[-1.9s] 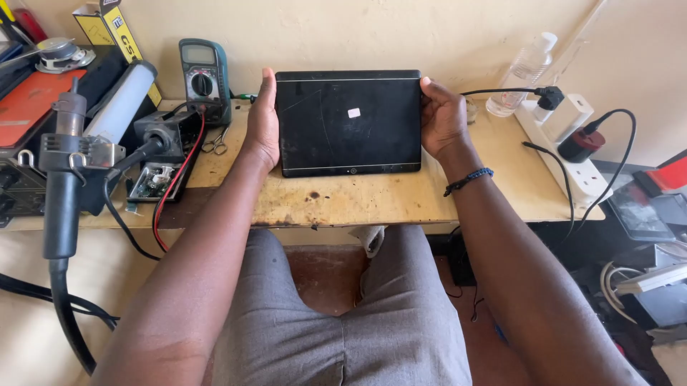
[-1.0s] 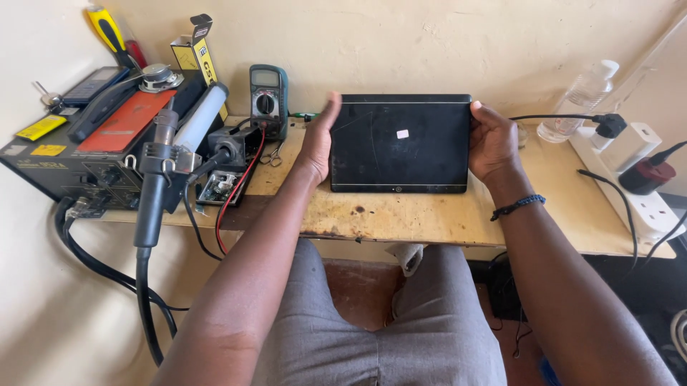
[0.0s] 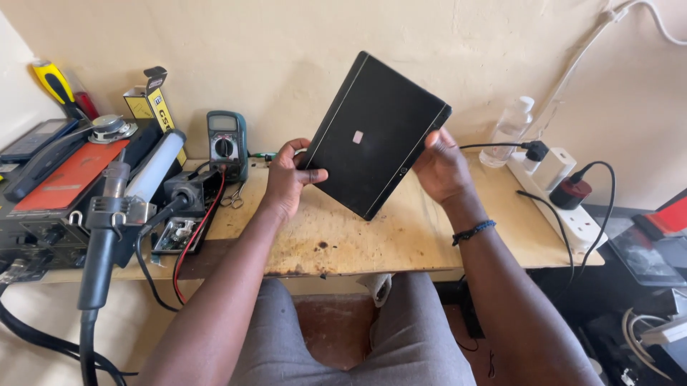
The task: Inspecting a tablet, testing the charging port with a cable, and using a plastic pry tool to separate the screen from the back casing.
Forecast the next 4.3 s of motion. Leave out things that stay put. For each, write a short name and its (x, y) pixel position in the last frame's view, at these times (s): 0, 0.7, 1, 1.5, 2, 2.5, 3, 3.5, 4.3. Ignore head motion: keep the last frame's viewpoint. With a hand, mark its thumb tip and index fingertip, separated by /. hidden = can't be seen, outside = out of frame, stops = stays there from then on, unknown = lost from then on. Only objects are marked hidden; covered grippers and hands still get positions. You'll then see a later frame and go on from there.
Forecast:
black tablet: (372, 136) (363, 137) (361, 140) (369, 136) (372, 125) (372, 119) (385, 125) (395, 142) (394, 148)
left hand: (327, 176)/(310, 143) (343, 184)/(324, 156) (354, 174)/(341, 158) (365, 165)/(356, 157) (337, 128)/(338, 117) (336, 144)/(334, 132) (347, 167)/(348, 140) (353, 187)/(362, 158) (349, 190)/(360, 162)
right hand: (426, 129)/(417, 114) (362, 175)/(366, 159) (365, 173)/(367, 154) (366, 183)/(369, 154) (384, 170)/(390, 145) (397, 134)/(399, 126) (404, 130)/(405, 118) (408, 136)/(405, 123) (409, 138)/(404, 124)

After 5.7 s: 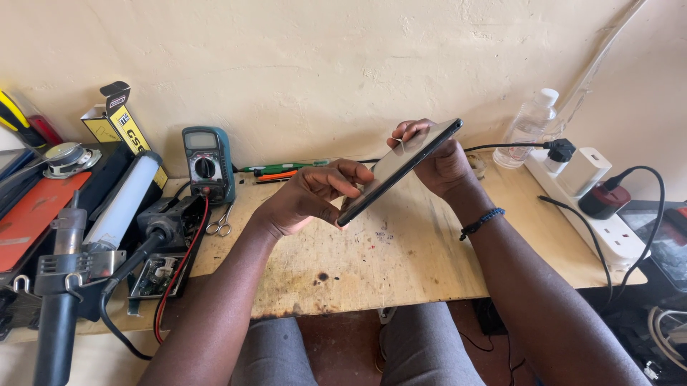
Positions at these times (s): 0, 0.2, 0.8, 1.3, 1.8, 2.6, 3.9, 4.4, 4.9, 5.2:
black tablet: (397, 172) (395, 170) (361, 152) (357, 138) (360, 141) (366, 138) (366, 161) (371, 167) (366, 196) (363, 193)
left hand: (344, 228)/(356, 192) (345, 228)/(356, 191) (328, 172)/(321, 150) (313, 159)/(302, 143) (316, 162)/(306, 147) (320, 165)/(310, 149) (320, 181)/(320, 161) (300, 184)/(311, 125) (322, 163)/(323, 167) (323, 162)/(324, 164)
right hand: (417, 152)/(406, 137) (415, 151)/(407, 137) (385, 145)/(400, 126) (405, 137)/(417, 119) (407, 135)/(419, 117) (415, 131)/(416, 109) (416, 138)/(408, 127) (420, 141)/(411, 124) (402, 147)/(399, 121) (396, 147)/(397, 128)

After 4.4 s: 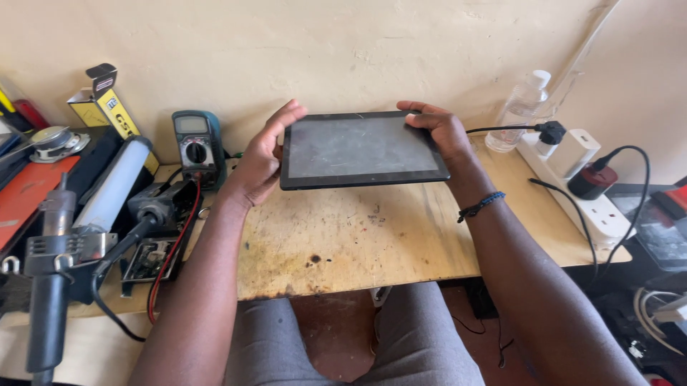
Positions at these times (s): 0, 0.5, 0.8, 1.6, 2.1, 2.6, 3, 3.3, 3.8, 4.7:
black tablet: (363, 149) (358, 178) (355, 176) (350, 200) stops
black charging cable: (586, 226) (586, 226) (586, 226) (586, 226) (586, 226) (586, 226) (586, 226) (586, 226) (586, 226) (595, 238)
left hand: (291, 167)/(301, 106) (313, 145)/(314, 149) (314, 143)/(315, 146) (321, 165)/(308, 169) stops
right hand: (411, 123)/(403, 106) (393, 128)/(390, 103) (387, 129)/(388, 111) (425, 119)/(420, 134) (520, 168)/(509, 159) (557, 170)/(522, 163) (526, 178)/(524, 173) (528, 178)/(532, 165) (532, 184)/(539, 175) (564, 177)/(549, 163)

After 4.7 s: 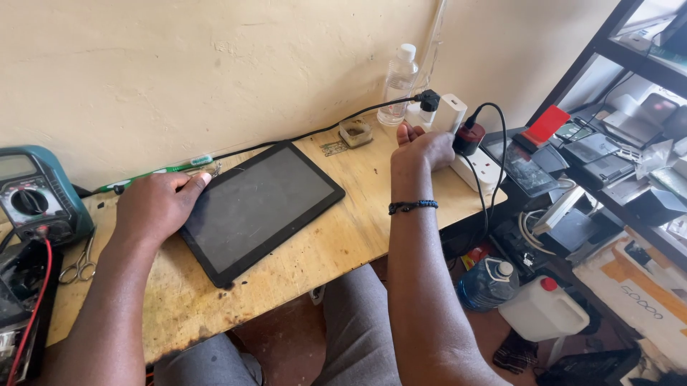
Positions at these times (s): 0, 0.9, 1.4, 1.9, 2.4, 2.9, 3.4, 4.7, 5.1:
black tablet: (259, 211) (253, 205) (244, 206) (243, 206) (238, 210) (245, 208) (245, 202) (237, 160) (238, 159)
black charging cable: (479, 191) (403, 148) (402, 161) (416, 160) (435, 173) (438, 167) (438, 167) (419, 179) (416, 175)
left hand: (205, 175)/(196, 192) (210, 174)/(195, 194) (190, 183)/(188, 172) (196, 186)/(193, 174) (195, 188)/(190, 176) (202, 185)/(198, 173) (189, 185)/(191, 167) (172, 183)/(183, 165) (170, 184)/(185, 167)
right hand: (446, 141)/(432, 130) (281, 96)/(284, 88) (277, 117)/(282, 113) (290, 109)/(294, 109) (300, 100)/(303, 101) (313, 98)/(317, 100) (313, 93)/(319, 99) (298, 99)/(292, 102) (298, 102)/(291, 108)

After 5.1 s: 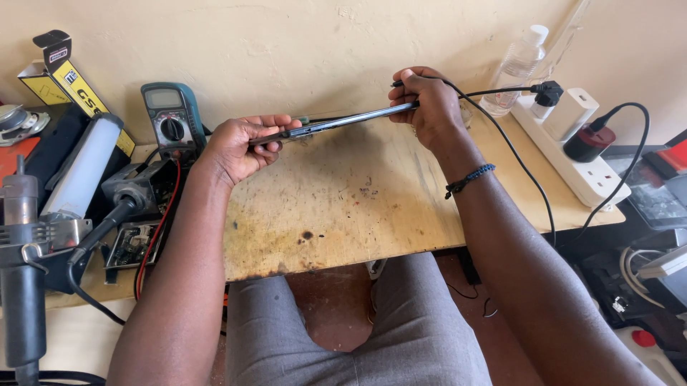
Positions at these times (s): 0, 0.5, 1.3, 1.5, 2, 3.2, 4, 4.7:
black tablet: (335, 122) (335, 153) (235, 59) (244, 76) (233, 81) (255, 76) (257, 81) (260, 82)
black charging cable: (523, 164) (517, 161) (509, 165) (503, 167) (502, 168) (497, 170) (484, 171) (486, 171)
left hand: (273, 135)/(288, 122) (304, 139)/(314, 148) (201, 62)/(231, 65) (205, 66)/(252, 76) (198, 77)/(241, 103) (229, 79)/(237, 103) (230, 92)/(235, 108) (237, 91)/(242, 110)
right hand: (404, 74)/(396, 80) (400, 66)/(389, 70) (372, 78)/(368, 82) (360, 91)/(357, 93) (359, 90)/(356, 92) (354, 92)/(353, 95) (350, 99)/(348, 102) (349, 105)/(348, 106)

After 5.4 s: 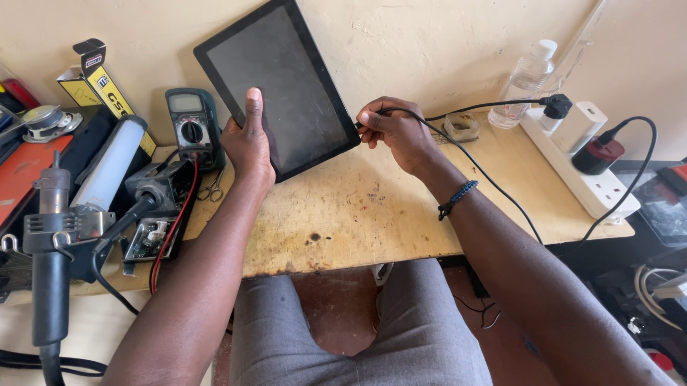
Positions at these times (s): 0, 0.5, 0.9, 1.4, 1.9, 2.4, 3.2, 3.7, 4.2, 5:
black tablet: (277, 90) (276, 88) (276, 88) (275, 86) (271, 87) (277, 87) (289, 96) stops
black charging cable: (493, 183) (492, 183) (490, 183) (487, 184) (485, 179) (483, 177) (470, 163) stops
left hand: (255, 99)/(260, 118) (254, 98)/(259, 117) (254, 97)/(259, 116) (255, 96)/(258, 114) (248, 96)/(253, 112) (253, 94)/(257, 113) (261, 95)/(265, 123) (250, 96)/(261, 124) (251, 97)/(263, 123) (240, 103)/(264, 108)
right hand: (360, 115)/(359, 116) (360, 115)/(360, 116) (360, 116)/(359, 116) (358, 115)/(359, 116) (362, 113)/(358, 108) (359, 122)/(359, 113) (367, 152)/(362, 135) (366, 159)/(356, 145) stops

